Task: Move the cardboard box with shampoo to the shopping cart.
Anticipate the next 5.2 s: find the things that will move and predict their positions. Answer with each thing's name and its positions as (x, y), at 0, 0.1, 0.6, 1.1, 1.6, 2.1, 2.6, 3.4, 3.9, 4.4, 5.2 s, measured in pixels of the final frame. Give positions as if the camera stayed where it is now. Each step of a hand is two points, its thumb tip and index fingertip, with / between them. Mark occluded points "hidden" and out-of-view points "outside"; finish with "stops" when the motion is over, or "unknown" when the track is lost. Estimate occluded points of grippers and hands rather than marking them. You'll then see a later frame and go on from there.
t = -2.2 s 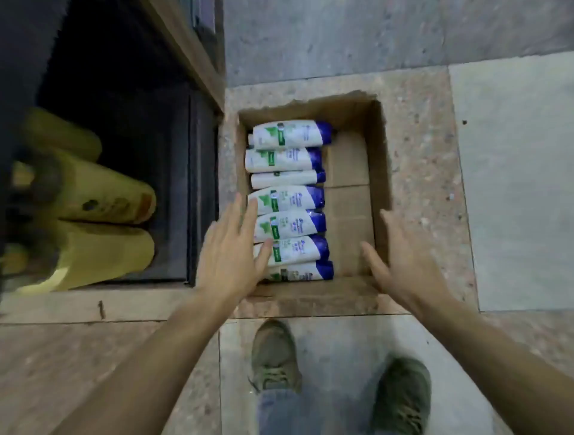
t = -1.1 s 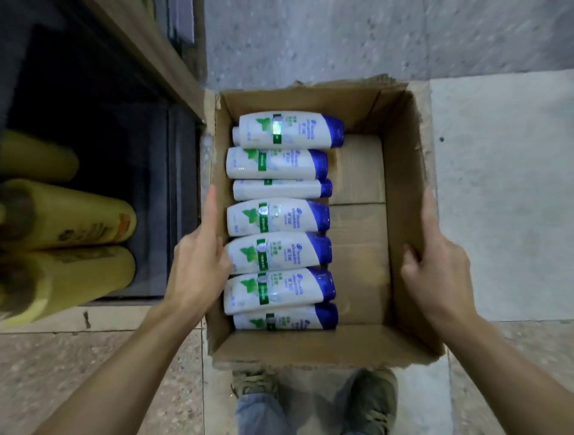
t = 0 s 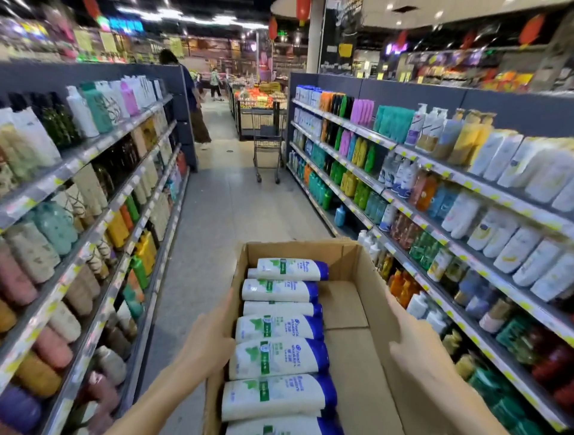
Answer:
open cardboard box: (318, 345) (316, 304) (301, 186) (281, 150) (272, 127) (263, 114) (259, 113) (266, 123) (267, 141) (266, 150) (268, 153)
left hand: (256, 326)/(253, 275) (265, 283)/(264, 244) (282, 170)/(279, 152) (258, 140)/(259, 128) (253, 119)/(255, 108) (247, 107)/(249, 99) (247, 106)/(249, 101) (255, 114)/(256, 111) (259, 131)/(259, 128) (258, 141)/(257, 138) (259, 143)/(258, 139)
right hand: (396, 343)/(383, 280) (379, 301)/(370, 249) (337, 185)/(329, 163) (305, 145)/(301, 128) (290, 121)/(288, 109) (278, 107)/(276, 100) (270, 106)/(269, 100) (276, 118)/(275, 112) (275, 135)/(276, 130) (274, 143)/(276, 139) (277, 145)/(277, 139)

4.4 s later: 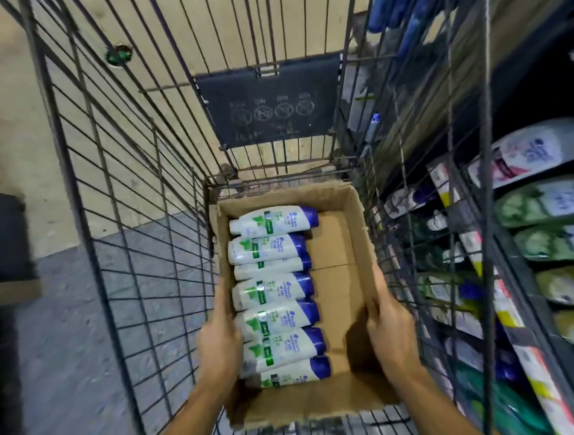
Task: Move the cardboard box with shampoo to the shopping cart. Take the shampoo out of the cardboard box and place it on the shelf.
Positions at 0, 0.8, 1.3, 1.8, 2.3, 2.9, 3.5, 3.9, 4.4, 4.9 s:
open cardboard box: (303, 300) (315, 310) (321, 326) (320, 322) (320, 322) (320, 322) hidden hidden hidden hidden
white shampoo bottle with green label: (277, 221) (277, 221) (277, 221) (287, 238) (264, 244) (295, 315) hidden hidden hidden hidden
white shampoo bottle with green label: (266, 248) (266, 248) (266, 248) (271, 256) (275, 264) (336, 323) hidden hidden hidden hidden
left hand: (237, 315)/(221, 274) (249, 353)/(232, 314) (256, 380)/(240, 331) (291, 263)/(282, 244) (272, 281)/(255, 263) (350, 409)/(324, 342) unknown
right hand: (370, 309)/(384, 260) (389, 328)/(395, 285) (392, 337)/(397, 290) unknown

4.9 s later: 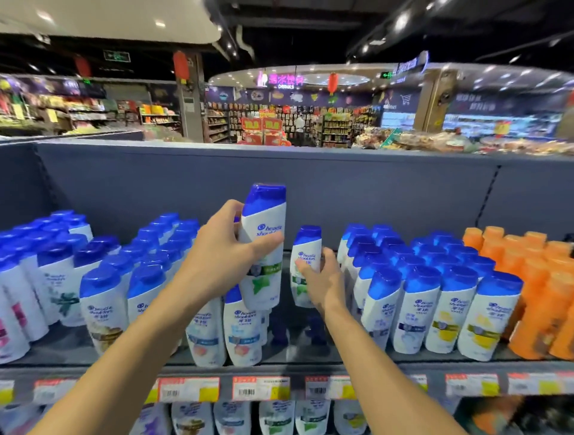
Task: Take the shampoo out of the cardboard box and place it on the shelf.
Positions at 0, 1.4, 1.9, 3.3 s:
white shampoo bottle with green label: (262, 247) (277, 238) (302, 215) (298, 259)
white shampoo bottle with green label: (306, 266) (318, 258) stops
left hand: (283, 232)/(261, 221) (289, 234)/(275, 200) (318, 210)/(316, 164) (294, 255)/(294, 230)
right hand: (300, 259)/(311, 252) (311, 267)/(333, 253) (311, 349)/(317, 336) (321, 395)/(325, 364)

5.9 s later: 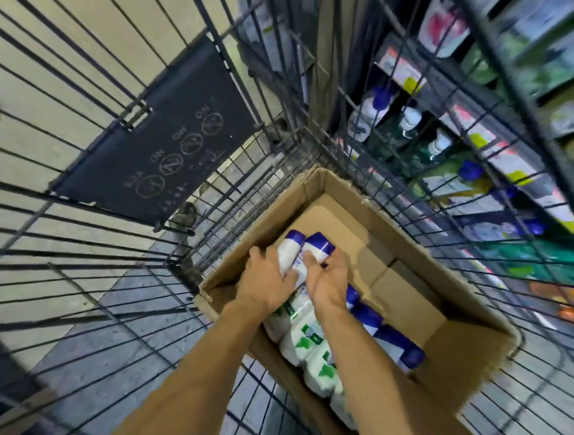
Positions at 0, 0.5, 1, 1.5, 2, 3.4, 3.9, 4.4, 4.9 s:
white shampoo bottle with green label: (281, 263) outside hidden hidden hidden hidden hidden hidden hidden
white shampoo bottle with green label: (307, 263) outside hidden hidden hidden hidden hidden hidden hidden
right hand: (306, 252)/(314, 248) outside unknown

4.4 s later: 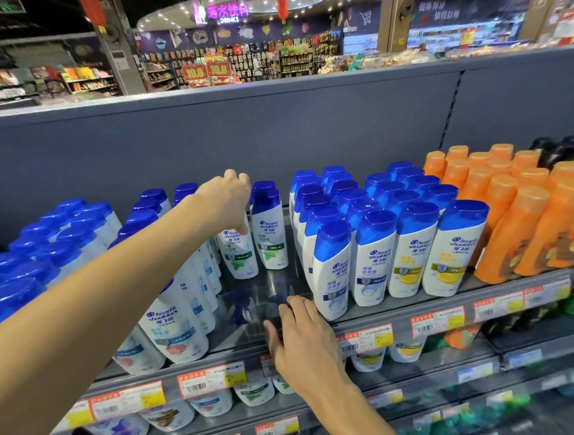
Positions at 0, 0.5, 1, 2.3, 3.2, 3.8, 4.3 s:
white shampoo bottle with green label: hidden hidden hidden outside outside outside (318, 378)
left hand: (250, 231)/(241, 191) (241, 218)/(239, 189) (236, 220)/(232, 193) outside outside outside (298, 425)/(242, 368)
right hand: (269, 321)/(282, 317) (272, 323)/(285, 320) (270, 330)/(284, 325) outside outside outside (323, 384)/(317, 333)

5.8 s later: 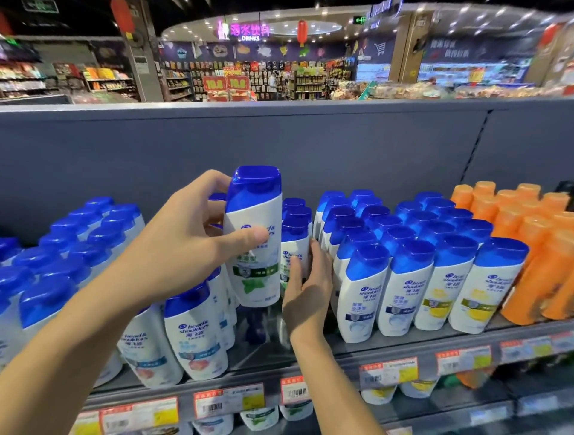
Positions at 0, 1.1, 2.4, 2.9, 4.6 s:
white shampoo bottle with green label: (253, 237) (265, 254) (264, 277) stops
left hand: (272, 231)/(259, 199) (276, 246)/(284, 205) outside outside outside
right hand: (296, 253)/(311, 238) (290, 347)/(301, 343) outside outside outside

